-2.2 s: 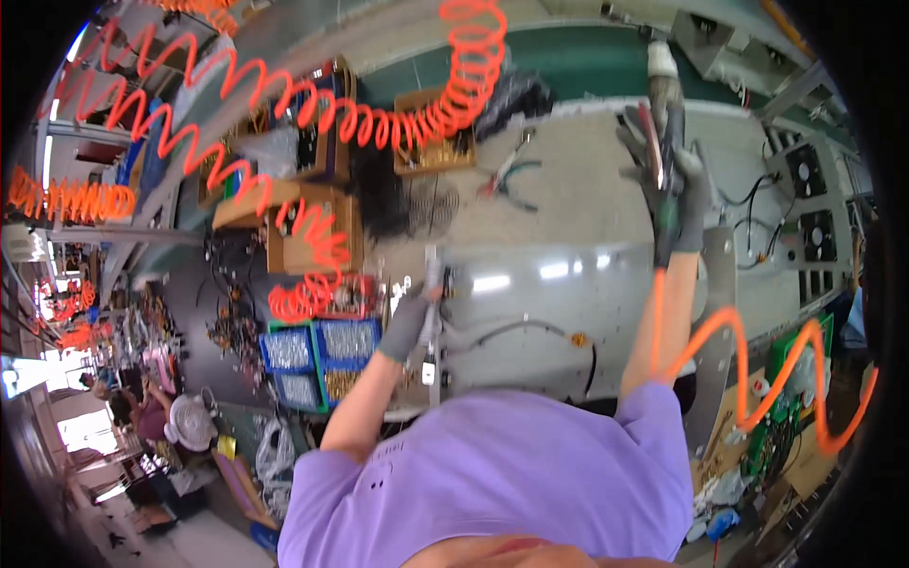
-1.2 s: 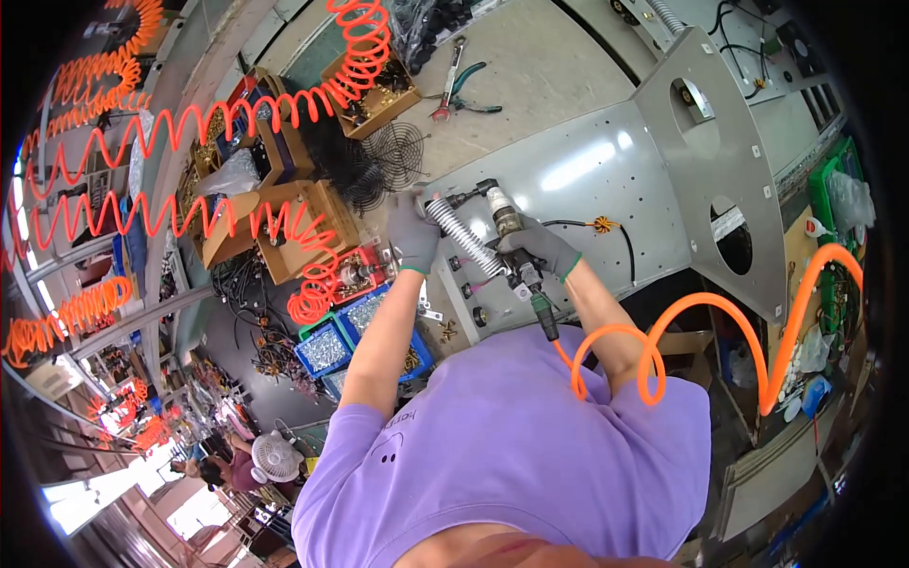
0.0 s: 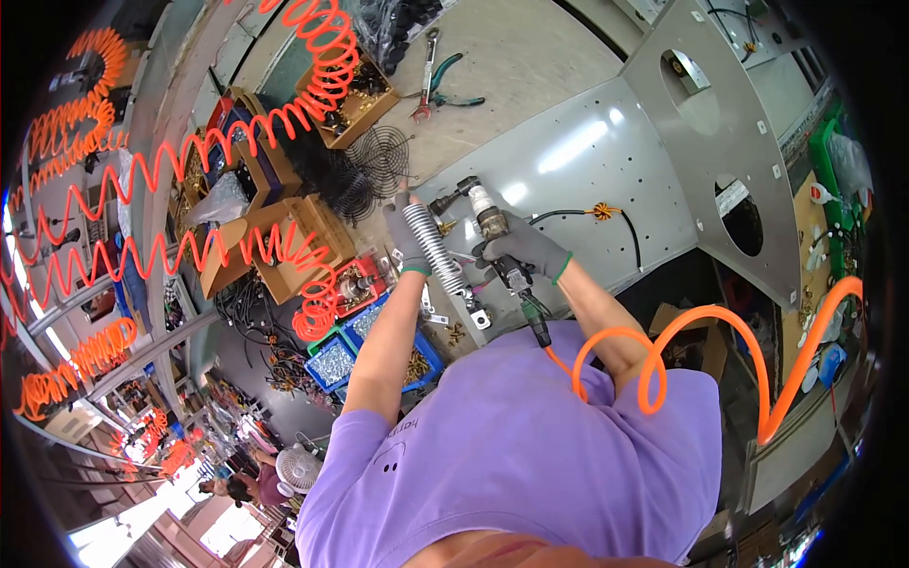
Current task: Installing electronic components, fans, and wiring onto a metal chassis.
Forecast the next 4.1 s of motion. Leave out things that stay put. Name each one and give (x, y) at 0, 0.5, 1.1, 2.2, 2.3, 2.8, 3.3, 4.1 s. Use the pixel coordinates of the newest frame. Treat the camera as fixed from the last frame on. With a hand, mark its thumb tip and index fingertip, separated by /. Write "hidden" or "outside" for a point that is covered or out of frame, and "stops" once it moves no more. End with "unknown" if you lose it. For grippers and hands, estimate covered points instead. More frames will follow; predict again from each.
pneumatic ratchet wrench with white collar: (504, 248) (503, 251) (498, 252) (495, 244) (505, 243) outside hidden hidden
finned silver heating element: (436, 251) (416, 254) (413, 259) (409, 257) (423, 250) (438, 250) (445, 269) (443, 263)
left hand: (414, 198)/(404, 182) (388, 188)/(401, 208) (405, 201)/(391, 189) (402, 205)/(389, 194) (408, 211)/(394, 200) (418, 203)/(399, 192) stops

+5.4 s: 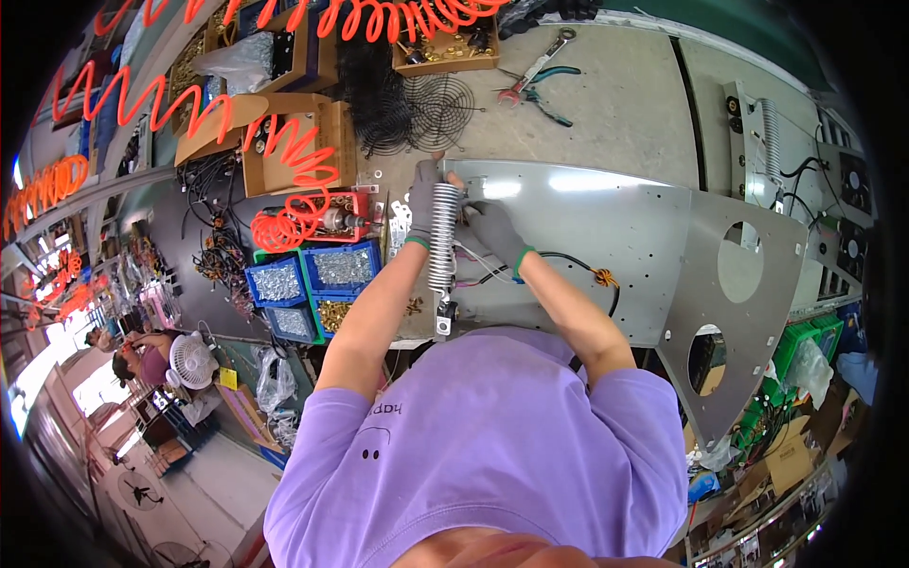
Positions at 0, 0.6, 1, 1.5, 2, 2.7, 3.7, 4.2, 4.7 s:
finned silver heating element: (443, 241) (443, 240) (472, 238) (469, 224) (459, 225) (464, 225) (458, 218) (449, 225) (435, 236)
silver hand wrench: (538, 64) (538, 64) (526, 95) (584, 114) (532, 244) (467, 281) (469, 142) (461, 176) (465, 189)
left hand: (452, 176)/(436, 158) (454, 174)/(437, 155) (474, 182)/(459, 167) (471, 169)/(461, 155) (464, 215)/(433, 183) (463, 230)/(443, 203) (460, 227)/(436, 197) (461, 245)/(433, 202) (423, 236)/(415, 210)
right hand: (462, 212)/(466, 213) (462, 218)/(468, 207) (522, 96)/(531, 82) (576, 119)/(571, 107) (529, 215)/(533, 223) (464, 233)/(476, 226) (455, 149)/(470, 157) (449, 168)/(464, 171) (452, 179)/(471, 191)

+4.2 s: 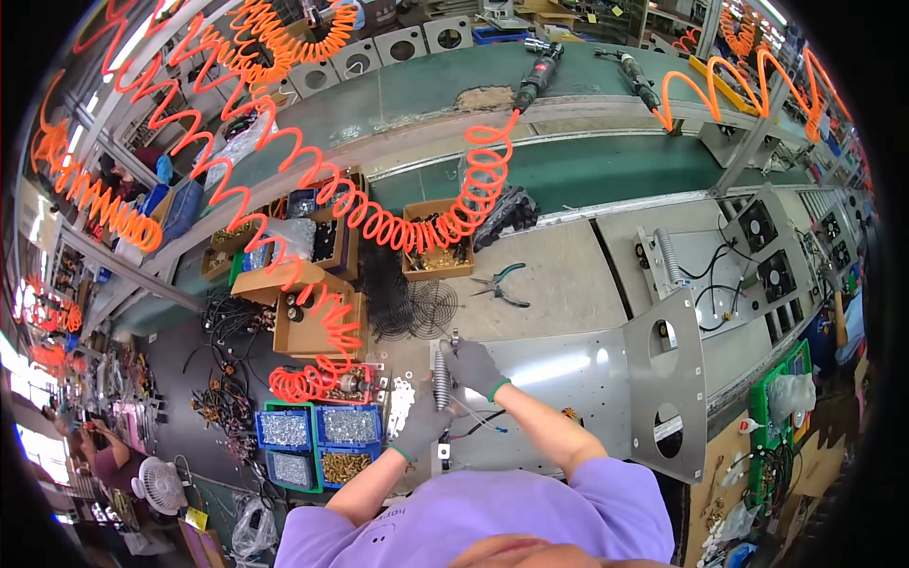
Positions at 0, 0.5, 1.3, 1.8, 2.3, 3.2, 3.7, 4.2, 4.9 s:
silver hand wrench: (454, 342) (460, 350) (477, 330) (453, 407) (455, 420) (472, 337) (450, 373) (455, 344) (438, 373)
left hand: (451, 405)/(429, 374) (422, 398)/(414, 381) (451, 399)/(436, 379) stops
right hand: (443, 345)/(452, 350) (445, 352)/(457, 365) (454, 351)/(461, 357) (449, 372)/(455, 357) (443, 398)/(452, 397) (452, 360)/(460, 363) (438, 372)/(445, 370) (447, 339)/(452, 347) (425, 371)/(436, 376)

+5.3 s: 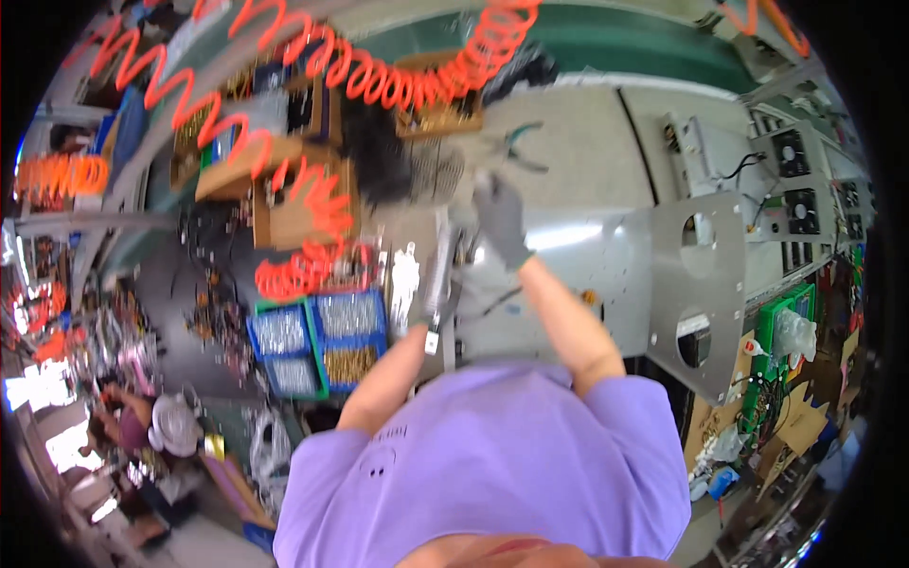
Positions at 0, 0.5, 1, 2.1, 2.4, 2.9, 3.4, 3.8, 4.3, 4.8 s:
finned silver heating element: hidden (447, 276) (439, 288) (432, 286) (432, 289) (434, 296) (439, 290) (432, 272) stops
silver hand wrench: (491, 187) (456, 297) (454, 261) (452, 242) (452, 241) (451, 218) (455, 194) (444, 182) (454, 176) (469, 165)
right hand: (473, 186)/(477, 199) (441, 276)/(450, 281) (434, 257)/(443, 240) (442, 227)/(448, 234) (439, 228)/(446, 235) (442, 207)/(444, 215) (444, 182)/(447, 196) (434, 173)/(441, 188) (447, 166)/(450, 184) (467, 160)/(477, 155)

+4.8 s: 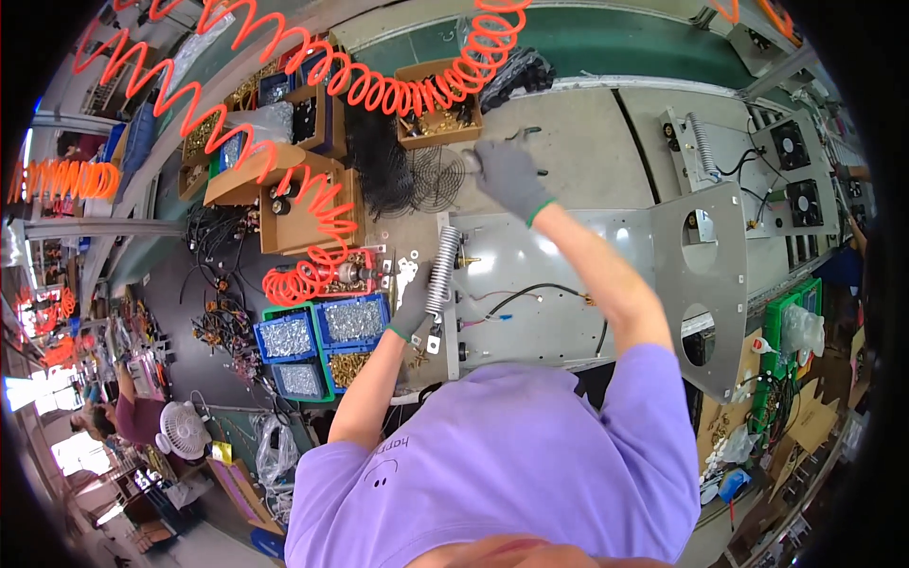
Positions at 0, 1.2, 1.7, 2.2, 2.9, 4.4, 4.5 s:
gray metal chassis: (589, 277) (588, 287) (587, 284) (578, 278) (590, 302) (527, 277) (527, 278)
finned silver heating element: (442, 274) (450, 262) (442, 265) (439, 268) (478, 235) (569, 118) (569, 118)
silver hand wrench: (474, 162) (490, 138) (490, 138) (490, 138) (490, 138) hidden hidden
left hand: (441, 276)/(439, 259) (438, 246)/(448, 262) (423, 336)/(422, 333) (452, 368)/(452, 368) (451, 341)/(453, 336) (289, 445)/(285, 440) (280, 447)/(277, 442)
right hand: (472, 157)/(482, 152) (600, 367)/(600, 362) (696, 332)/(698, 323) (676, 330)/(678, 316) (672, 420)/(686, 397) (489, 427)/(490, 412) (483, 428)/(484, 412)

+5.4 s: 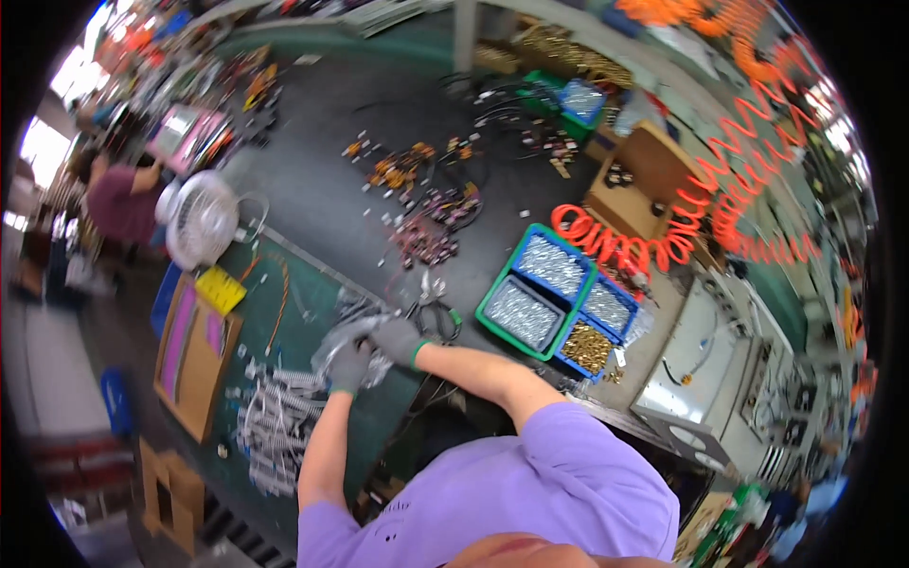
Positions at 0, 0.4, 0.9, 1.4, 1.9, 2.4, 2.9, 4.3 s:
gray metal chassis: (689, 369) (689, 369) (689, 369) (689, 369) (684, 386) (681, 394) (685, 390) (677, 382)
finned silver heating element: (736, 295) (736, 295) (736, 295) (736, 295) (744, 310) (739, 311) (740, 310) (726, 312)
clear plastic bag of parts: (349, 349) (371, 339) (386, 363) stops
small black plastic fitting: hidden hidden (561, 397) (622, 421) (629, 419) (637, 417) (631, 413) hidden
left hand: (370, 339)/(365, 332) (362, 354)/(362, 342) (556, 403)/(556, 386) (621, 422)/(622, 415) (626, 429)/(626, 423) (630, 421)/(632, 423) (637, 418)/(637, 417) (608, 419)/(611, 415)
right hand: (386, 338)/(386, 336) (404, 350)/(401, 336) (580, 437)/(577, 426) (652, 501)/(654, 494) (738, 440)/(738, 429) (644, 419)/(635, 408) (630, 417)/(622, 410) (617, 420)/(614, 417)

